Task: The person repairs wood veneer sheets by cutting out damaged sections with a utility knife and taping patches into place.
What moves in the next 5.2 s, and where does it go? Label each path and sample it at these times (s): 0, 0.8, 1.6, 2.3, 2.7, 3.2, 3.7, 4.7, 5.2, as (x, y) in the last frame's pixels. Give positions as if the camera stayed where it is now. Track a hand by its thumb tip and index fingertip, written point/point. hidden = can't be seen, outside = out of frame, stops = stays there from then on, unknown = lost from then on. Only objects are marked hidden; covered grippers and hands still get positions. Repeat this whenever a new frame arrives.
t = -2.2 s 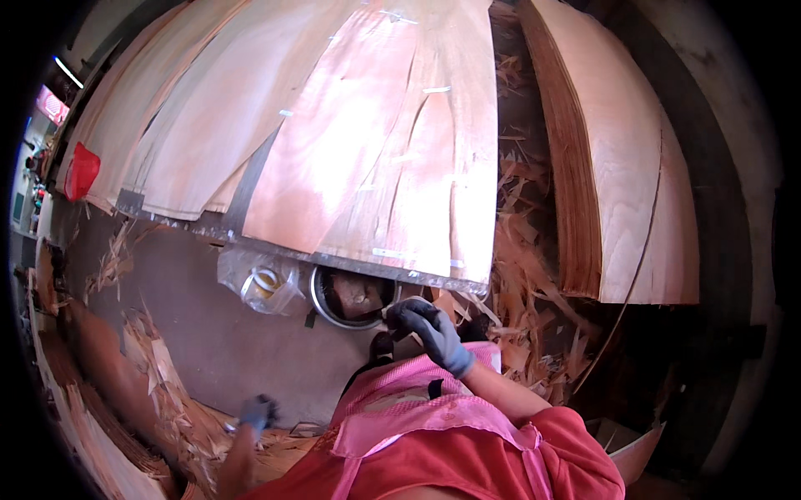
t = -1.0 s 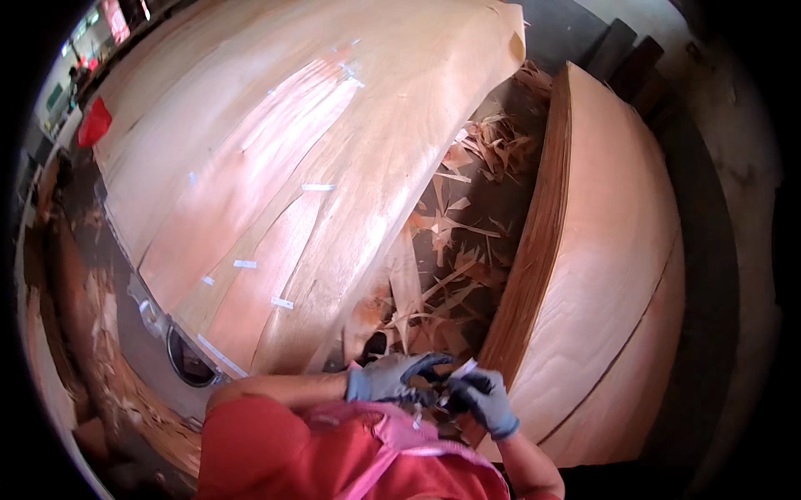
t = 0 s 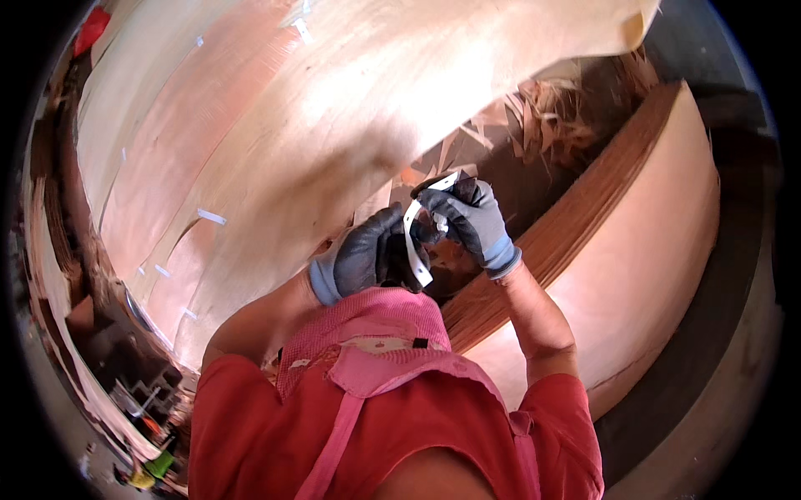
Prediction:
long white paper tape strip: (409, 227) (360, 62) (383, 5) outside (392, 5) (382, 24) (309, 132) (283, 225) (231, 269)
black utility knife: (438, 222) outside outside outside outside outside outside (255, 129) (190, 188)
left hand: (391, 204)/(426, 230) (355, 52)/(364, 59) outside outside outside outside (251, 142)/(256, 144) (224, 196)/(236, 196) (171, 250)/(178, 247)
right hand: (428, 200)/(419, 192) outside outside outside outside outside outside (252, 149)/(232, 161) (192, 187)/(174, 195)

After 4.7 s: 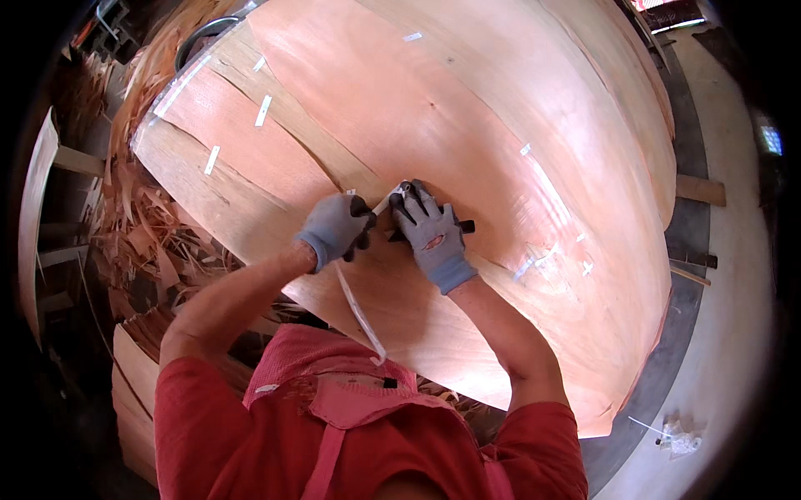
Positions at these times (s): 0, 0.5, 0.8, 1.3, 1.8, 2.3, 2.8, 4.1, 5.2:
long white paper tape strip: (343, 282) (275, 211) (286, 209) (280, 209) (193, 217) (79, 277) (96, 179) (188, 2) outside
black utility knife: (432, 231) (379, 171) (333, 117) (337, 130) (347, 122) (279, 88) (278, 100) hidden hidden
left hand: (367, 213)/(366, 224) (289, 116)/(292, 125) (295, 110)/(297, 122) (292, 113)/(297, 125) (143, 130)/(153, 129) (67, 278)/(67, 270) (96, 159)/(100, 152) outside outside
right hand: (410, 228)/(397, 201) (379, 171)/(370, 144) (330, 116)/(312, 84) (320, 122)/(306, 100) (327, 118)/(311, 103) (280, 93)/(275, 66) (274, 107)/(275, 83) (261, 57)/(285, 41) outside

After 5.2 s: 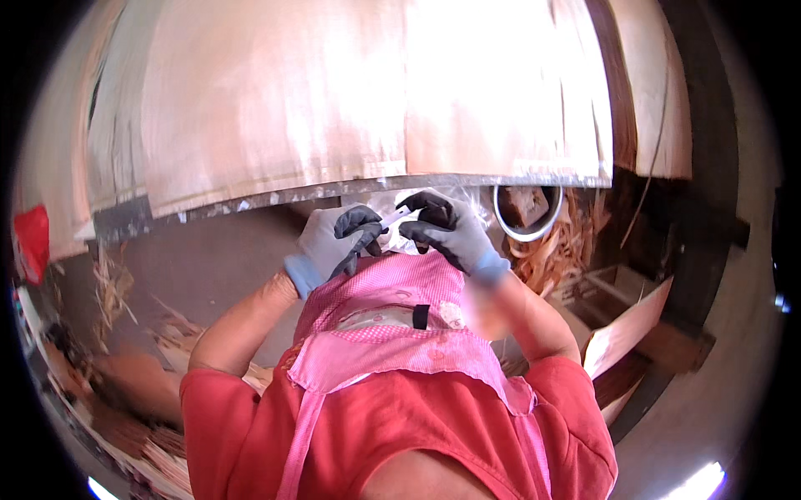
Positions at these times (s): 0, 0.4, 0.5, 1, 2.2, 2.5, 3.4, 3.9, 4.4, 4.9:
long white paper tape strip: (392, 220) (402, 226) (416, 209) (431, 155) (407, 161) (396, 179) (369, 163) (321, 92) (386, 106) (382, 104)
black utility knife: hidden hidden hidden hidden (498, 192) (495, 191) (427, 211) (431, 205) (435, 134) (430, 123)
left hand: (377, 230)/(380, 230) (364, 240)/(371, 230) (355, 225)/(356, 224) (355, 161)/(354, 160) (344, 170)/(334, 163) (348, 175)/(344, 182) (348, 170)/(335, 163) (350, 93)/(342, 87) (383, 89)/(378, 96) (381, 88)/(376, 98)
right hand: (407, 231)/(402, 204) (468, 210)/(470, 199) (499, 192)/(500, 188) (517, 156)/(525, 155) (494, 187)/(496, 157) (494, 186)/(496, 155) (396, 196)/(395, 160) (401, 195)/(394, 164) (422, 125)/(432, 80) (416, 113)/(413, 71)

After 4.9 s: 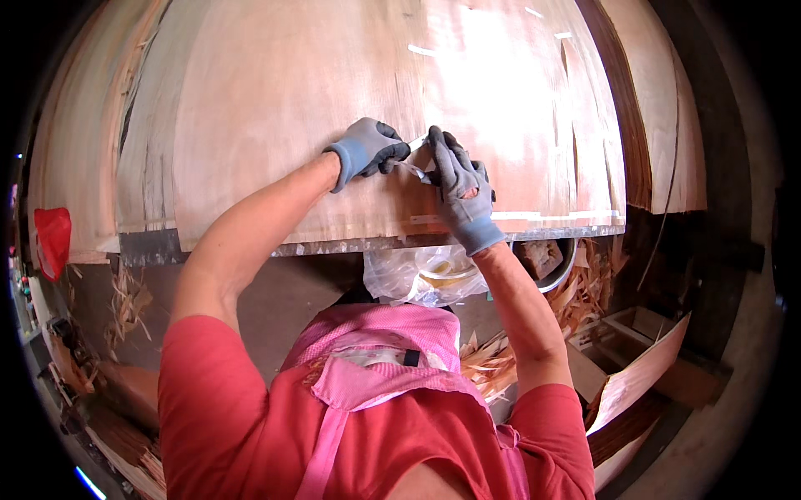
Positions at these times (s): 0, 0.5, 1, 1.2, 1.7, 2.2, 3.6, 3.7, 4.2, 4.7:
long white paper tape strip: (407, 162) (386, 144) (204, 156) (175, 231) (265, 285) (280, 282) (153, 342) (147, 324) (127, 259) (112, 231)
black utility knife: (451, 184) (456, 175) (461, 180) (467, 178) (470, 182) (473, 186) (274, 158) stops
left hand: (406, 147)/(401, 156) (369, 123)/(362, 119) (206, 172)/(208, 158) (161, 227)/(157, 204) (255, 277)/(259, 271) (279, 278)/(281, 273) (148, 345)/(151, 332) (139, 327)/(143, 314) (120, 257)/(127, 247) (108, 228)/(115, 212)
right hand: (438, 173)/(436, 132) (428, 169)/(417, 150) (442, 175)/(427, 149) (451, 170)/(433, 144) (456, 250)/(459, 218) (471, 186)/(469, 157) (136, 252)/(117, 223) (135, 248)/(120, 217) (137, 263)/(129, 236) (129, 253)/(124, 227)

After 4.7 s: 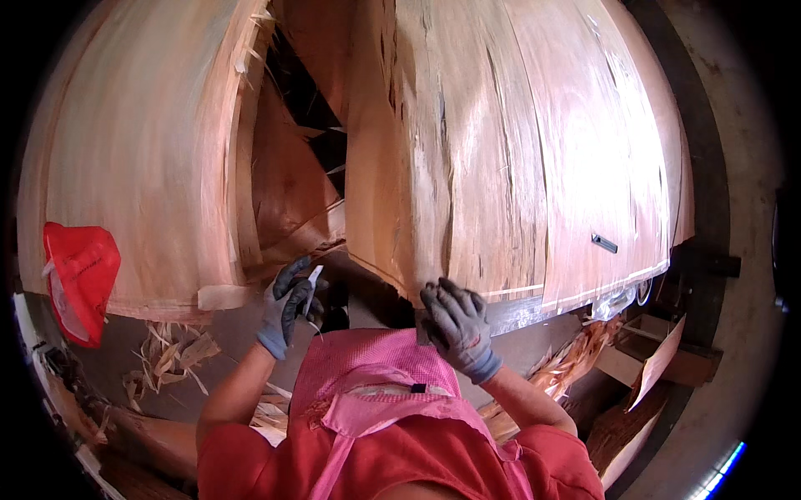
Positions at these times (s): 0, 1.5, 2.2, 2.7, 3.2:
long white paper tape strip: (310, 290) (364, 314) (314, 297) (289, 311) hidden
left hand: (307, 286)/(306, 258) (372, 307)/(379, 300) (320, 290)/(319, 294) (288, 306)/(290, 311) (264, 390)/(252, 382)
right hand: (427, 324)/(425, 291) (417, 304)/(428, 276) (425, 321)/(431, 299) stops

